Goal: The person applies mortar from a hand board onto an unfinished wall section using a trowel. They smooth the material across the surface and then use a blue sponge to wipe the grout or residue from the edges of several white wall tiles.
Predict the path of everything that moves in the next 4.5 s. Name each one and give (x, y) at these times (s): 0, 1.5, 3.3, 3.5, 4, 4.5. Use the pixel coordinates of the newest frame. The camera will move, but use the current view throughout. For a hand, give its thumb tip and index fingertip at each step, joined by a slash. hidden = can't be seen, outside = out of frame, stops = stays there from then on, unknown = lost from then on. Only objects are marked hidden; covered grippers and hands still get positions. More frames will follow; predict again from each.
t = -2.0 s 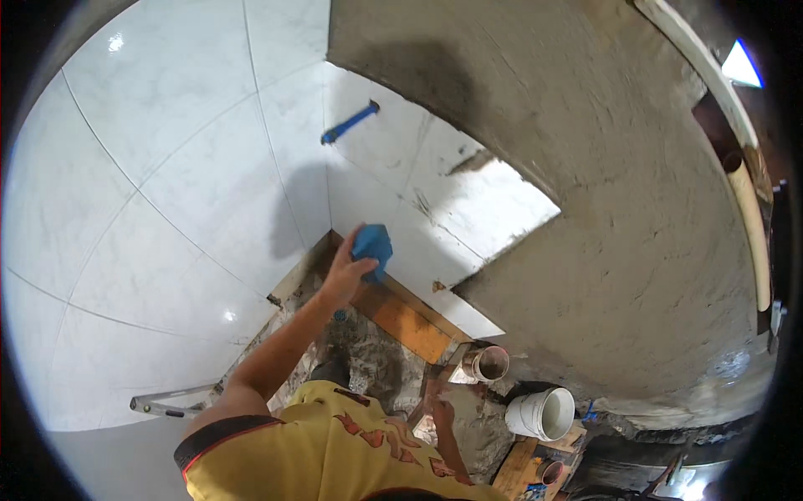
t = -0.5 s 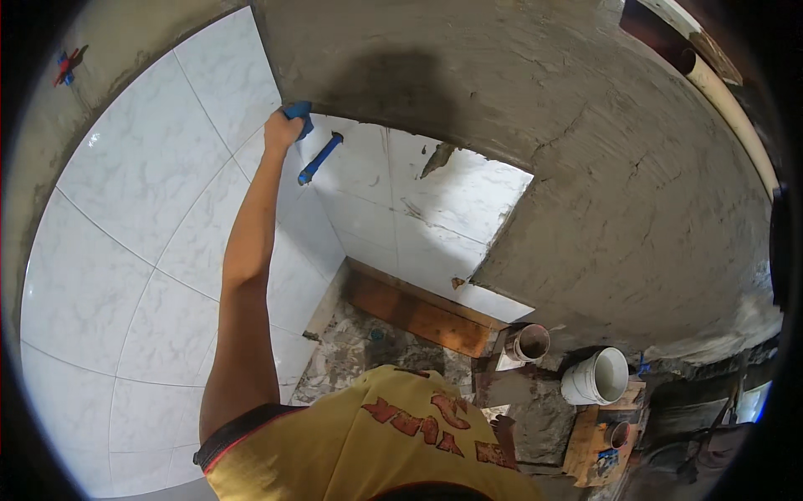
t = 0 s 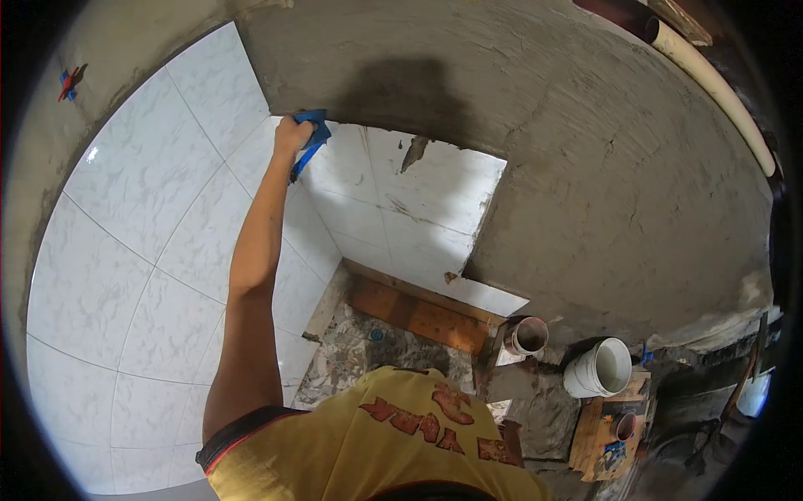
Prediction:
blue sponge: (315, 127) (466, 159) (486, 296) (472, 292) (460, 289) (438, 290)
left hand: (313, 123)/(304, 122) (470, 152)/(459, 139) (282, 353)/(284, 352) (289, 346)/(291, 343) stops
right hand: (506, 417)/(501, 418) (518, 428)/(515, 429) (486, 296)/(490, 293) (473, 292)/(480, 290) (462, 286)/(469, 288) (463, 290)/(465, 290)

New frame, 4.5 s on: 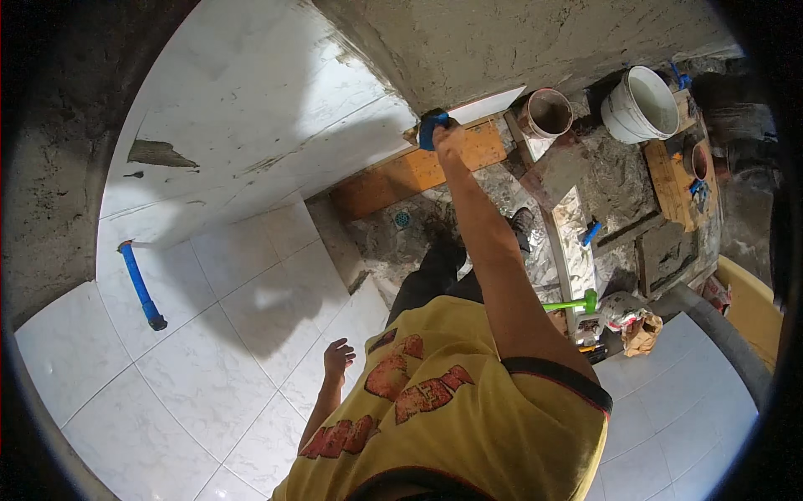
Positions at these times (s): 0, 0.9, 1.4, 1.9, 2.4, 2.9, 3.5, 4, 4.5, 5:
blue sponge: (432, 129) (452, 108) (442, 98) (444, 59) outside (484, 115) (427, 65) hidden (609, 185) (578, 106)
left hand: (349, 328)/(350, 320) (351, 331)/(351, 322) (354, 316)/(355, 308) (361, 284)/(367, 286) (358, 274)/(368, 275) (358, 285)/(362, 277) (352, 289)/(361, 282) (364, 270)/(366, 264) (476, 277)/(475, 270) (507, 319)/(509, 314)
right hand: (459, 107)/(461, 105) (465, 94)/(462, 93) (454, 84)/(458, 74) (449, 43)/(445, 29) outside (500, 106)/(499, 97) (435, 62)/(442, 47) unknown

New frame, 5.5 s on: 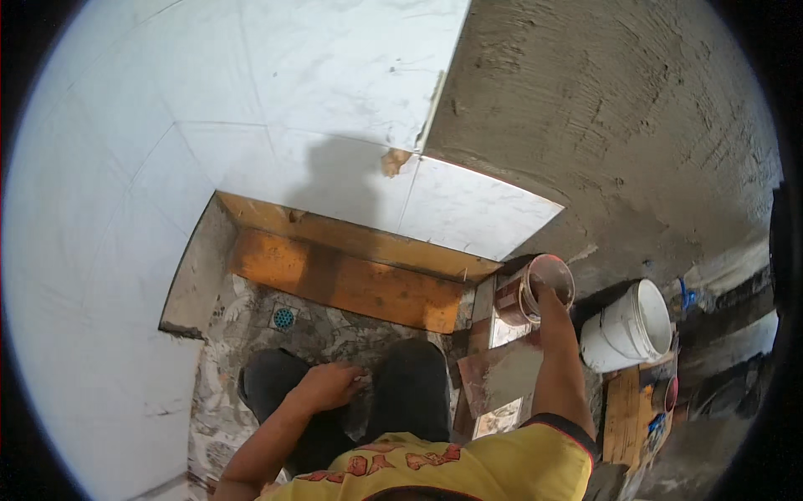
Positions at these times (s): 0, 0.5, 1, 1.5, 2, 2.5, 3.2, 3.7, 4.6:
blue sponge: (547, 287) (545, 285) (544, 275) (628, 201) hidden (253, 98) outside hidden hidden
left hand: (358, 382)/(362, 370) (370, 376)/(375, 362) (372, 370)/(381, 355) (409, 325)/(412, 320) (386, 327)/(392, 329) (373, 318)/(383, 319) (381, 317)/(391, 320) (367, 311)/(379, 310) (367, 295)/(362, 301)
right hand: (526, 283)/(529, 271) (539, 272)/(537, 259) (544, 268)/(548, 260) (621, 199)/(622, 169) unknown

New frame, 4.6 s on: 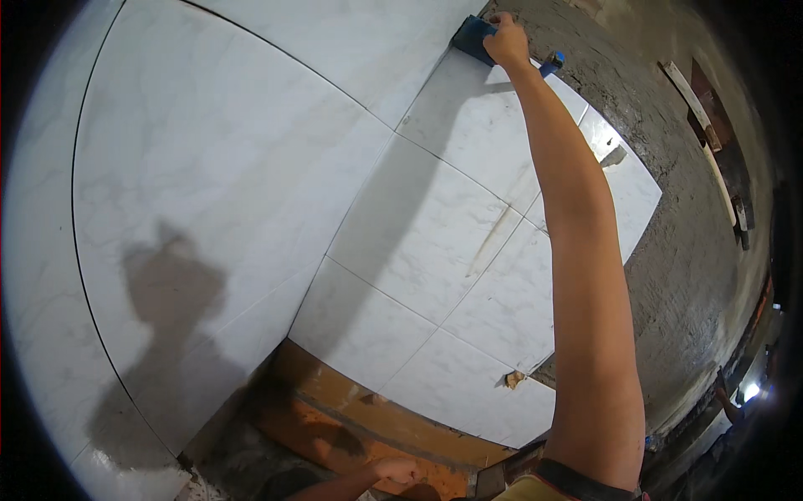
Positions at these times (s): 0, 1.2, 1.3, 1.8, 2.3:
blue sponge: (476, 39) (376, 228) (376, 227) (383, 245) (547, 124)
right hand: (489, 33)/(490, 20) (407, 217)/(397, 213) (409, 210)/(396, 204) (416, 229)/(399, 220) (557, 124)/(549, 107)

